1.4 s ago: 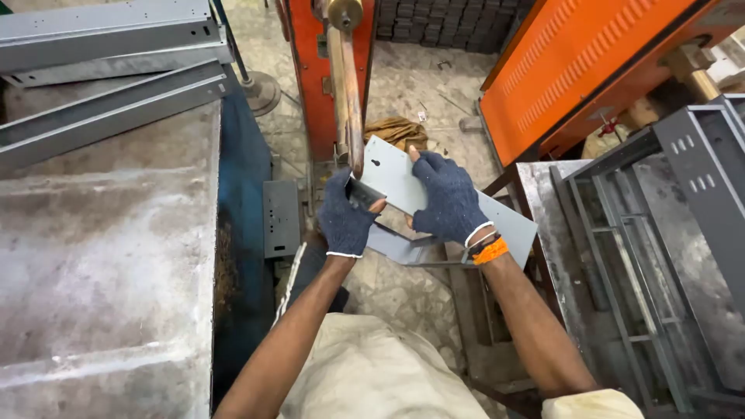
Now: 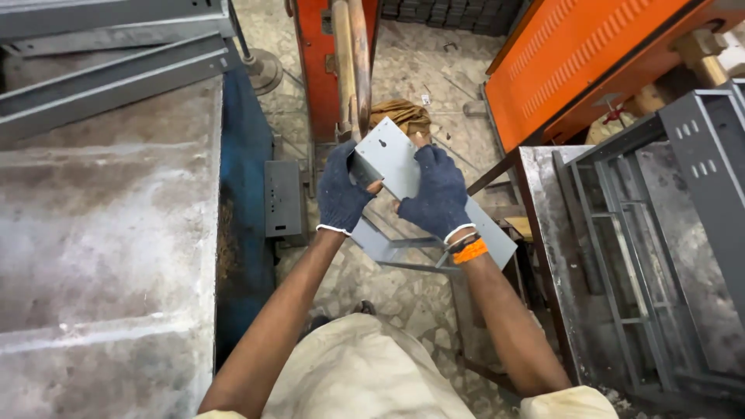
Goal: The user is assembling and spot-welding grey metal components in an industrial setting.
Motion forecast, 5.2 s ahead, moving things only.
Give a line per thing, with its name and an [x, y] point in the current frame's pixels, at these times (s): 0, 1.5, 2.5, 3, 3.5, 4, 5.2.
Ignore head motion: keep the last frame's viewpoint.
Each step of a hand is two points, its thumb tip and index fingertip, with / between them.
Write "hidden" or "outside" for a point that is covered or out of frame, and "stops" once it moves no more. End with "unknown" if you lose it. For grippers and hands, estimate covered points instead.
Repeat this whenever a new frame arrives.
grey rectangular metal frame: [419, 204] [403, 252] [381, 240] [409, 244] [410, 254] [382, 282] [324, 203]
small flat metal strip: hidden [376, 174] hidden hidden hidden [379, 215] [305, 127]
left hand: [381, 183]/[353, 146] [366, 192]/[367, 197] [427, 231]/[420, 195] [431, 192]/[435, 169] [367, 187]/[352, 197] [371, 222]/[367, 237] [290, 132]/[298, 158]
right hand: [396, 203]/[417, 136] [534, 266]/[591, 215] [413, 252]/[420, 232] [434, 248]/[434, 243] [456, 269]/[459, 263] [451, 255]/[437, 238] [355, 187]/[382, 132]

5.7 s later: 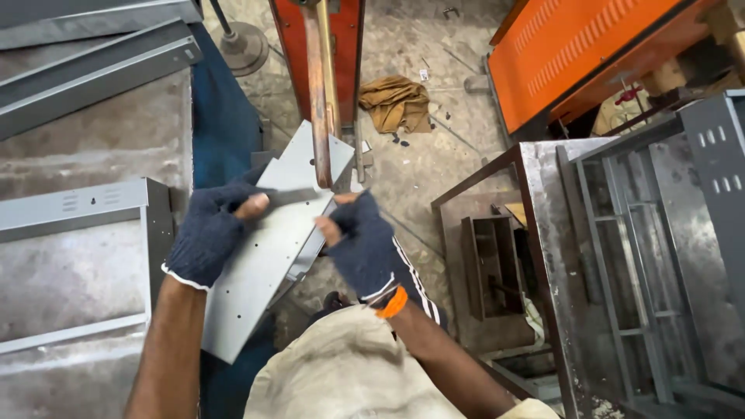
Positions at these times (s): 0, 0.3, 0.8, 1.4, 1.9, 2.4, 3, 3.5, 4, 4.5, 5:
grey rectangular metal frame: [277, 239] [279, 236] [291, 239] [289, 244] [288, 247] [284, 252] [282, 251] [281, 250] [282, 255] [278, 253] [274, 251]
small flat metal strip: [291, 197] [306, 211] [365, 161] [363, 152] [357, 150] [354, 154] [349, 158] [354, 163] [356, 167] hidden hidden
left hand: [262, 196]/[266, 195] [285, 212]/[280, 175] [306, 172]/[291, 146] [305, 174]/[296, 153] [305, 173]/[293, 152] [299, 177]/[291, 160] [299, 180]/[291, 168] [298, 182]/[289, 164] [303, 187]/[289, 174] [301, 183]/[290, 164] [295, 180]/[289, 165]
right hand: [319, 212]/[344, 195] [320, 221]/[328, 218] [376, 171]/[375, 164] [357, 150]/[346, 146] [351, 159]/[346, 144] [326, 191]/[347, 154] [324, 194]/[346, 154] [342, 184]/[341, 153] [348, 171]/[343, 159] [328, 199]/[348, 160] [332, 195]/[348, 155]

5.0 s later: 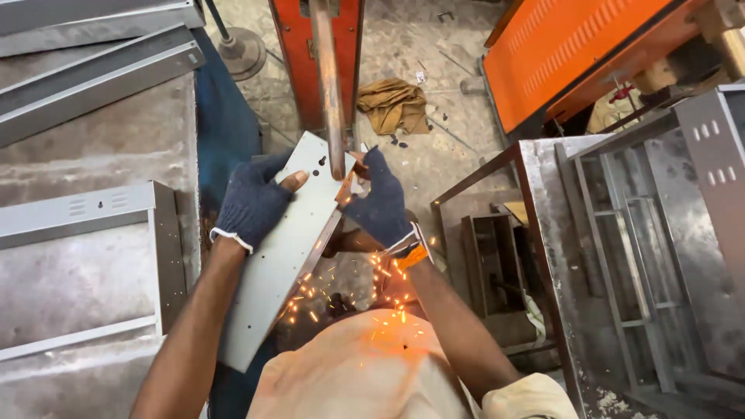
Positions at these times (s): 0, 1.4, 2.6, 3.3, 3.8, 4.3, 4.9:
grey rectangular metal frame: [286, 244] [261, 225] [295, 229] [311, 275] [338, 327] [413, 356] [503, 314]
small flat metal strip: hidden hidden hidden [385, 190] [452, 229] [496, 299] [550, 203]
left hand: [306, 175]/[300, 161] [300, 158]/[289, 156] [308, 150]/[302, 154] [309, 179]/[304, 202] [385, 240]/[370, 246] [495, 316]/[478, 308] [552, 228]/[534, 231]
right hand: [341, 189]/[357, 150] [366, 205]/[354, 165] [383, 194]/[375, 150] [386, 185]/[391, 188] [467, 239]/[473, 241] [521, 313]/[516, 304] [538, 376]/[560, 368]

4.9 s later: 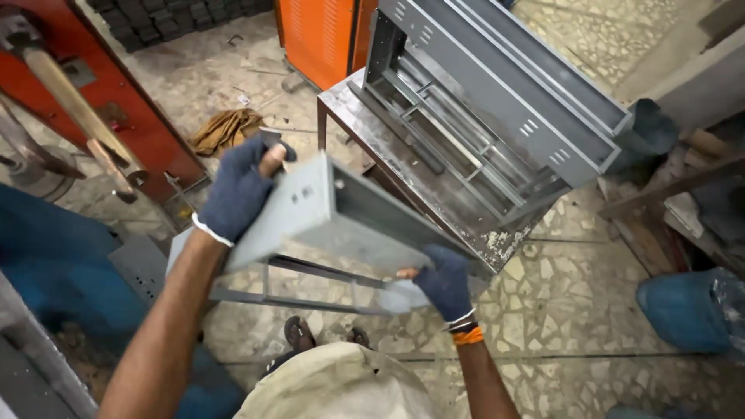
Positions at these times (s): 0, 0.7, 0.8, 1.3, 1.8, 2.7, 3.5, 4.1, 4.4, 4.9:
grey rectangular metal frame: [326, 244] [424, 128] [431, 115] [431, 121] [434, 119] [439, 123] [446, 107] [383, 90] stops
small flat metal strip: [270, 133] hidden hidden hidden hidden hidden hidden hidden hidden outside
left hand: [283, 151]/[286, 163] [320, 142]/[319, 153] [340, 155]/[338, 165] [388, 167]/[386, 171] [402, 168]/[399, 173] [404, 157]/[399, 166] [354, 159]/[351, 162] [185, 229]/[210, 235] [64, 306]/[66, 299] outside
right hand: [403, 272]/[417, 254] [414, 102]/[439, 99] [418, 88]/[442, 84] [413, 80]/[431, 76] [417, 79]/[436, 75] [418, 74]/[440, 71] [415, 68]/[422, 41] [199, 233]/[196, 227] [96, 280]/[105, 268] [39, 326]/[52, 317]

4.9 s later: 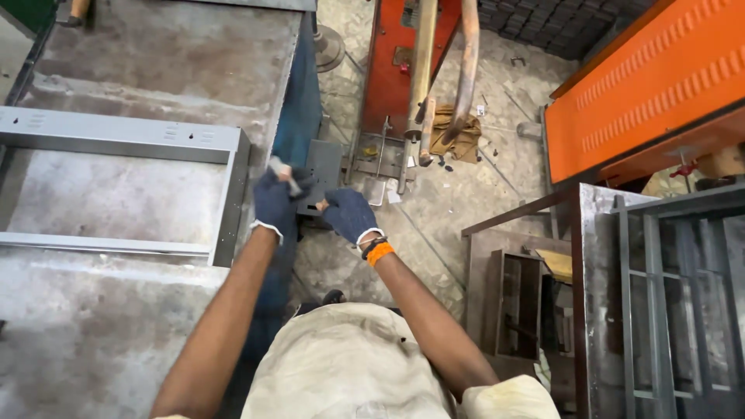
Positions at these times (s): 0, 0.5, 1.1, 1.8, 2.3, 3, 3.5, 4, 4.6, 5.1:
grey rectangular metal frame: [114, 189] [124, 188] [237, 235] [485, 266] [488, 251] [446, 231] [459, 227] [459, 219] [453, 222] [453, 222]
small flat metal strip: [285, 176] [239, 189] [326, 219] [482, 272] [494, 264] [433, 260] [398, 163] [410, 140] stops
left hand: [289, 168]/[299, 172] [243, 192]/[234, 198] [387, 232]/[373, 236] [500, 277]/[495, 277] [514, 264]/[512, 266] [436, 237]/[445, 234] [393, 164]/[393, 157] [421, 146]/[425, 132] [434, 160]/[422, 140] [434, 159]/[425, 125]
right hand: [321, 206]/[327, 205] [325, 220]/[330, 217] [370, 227]/[358, 227] [507, 247]/[497, 253] [515, 223]/[507, 220] [430, 223]/[483, 160] [431, 203]/[488, 155] [431, 201]/[489, 145] [433, 200]/[485, 149] [432, 201]/[482, 154]

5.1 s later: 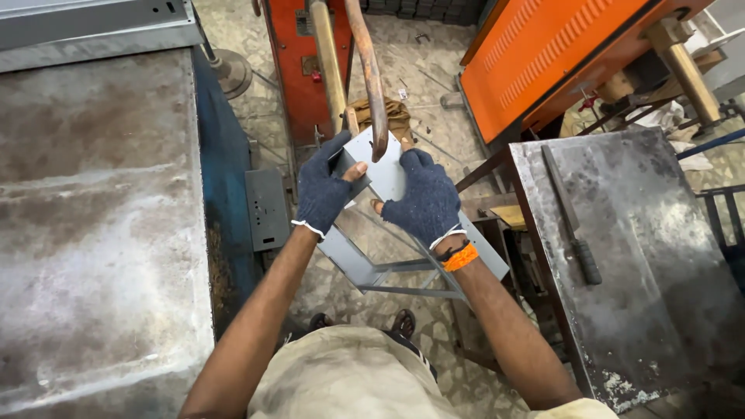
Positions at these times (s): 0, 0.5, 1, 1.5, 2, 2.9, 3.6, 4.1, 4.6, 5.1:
grey rectangular metal frame: [403, 219] [402, 217] [402, 215] [414, 216] [416, 218] [422, 222] [423, 229] [421, 227] [424, 225] [426, 224]
left hand: [364, 165]/[344, 135] [364, 165]/[351, 135] [347, 153]/[347, 137] [344, 164]/[336, 149] [339, 166]/[331, 155] [342, 170]/[337, 161] [375, 201]/[349, 166] [376, 198]/[348, 168] [382, 192]/[348, 164] [376, 194]/[347, 166]
right hand: [376, 207]/[407, 146] [377, 206]/[401, 147] [376, 205]/[402, 142] [383, 213]/[400, 160] [383, 215]/[399, 153] [388, 224]/[407, 153] [381, 223]/[413, 154] [381, 218]/[405, 148] stops

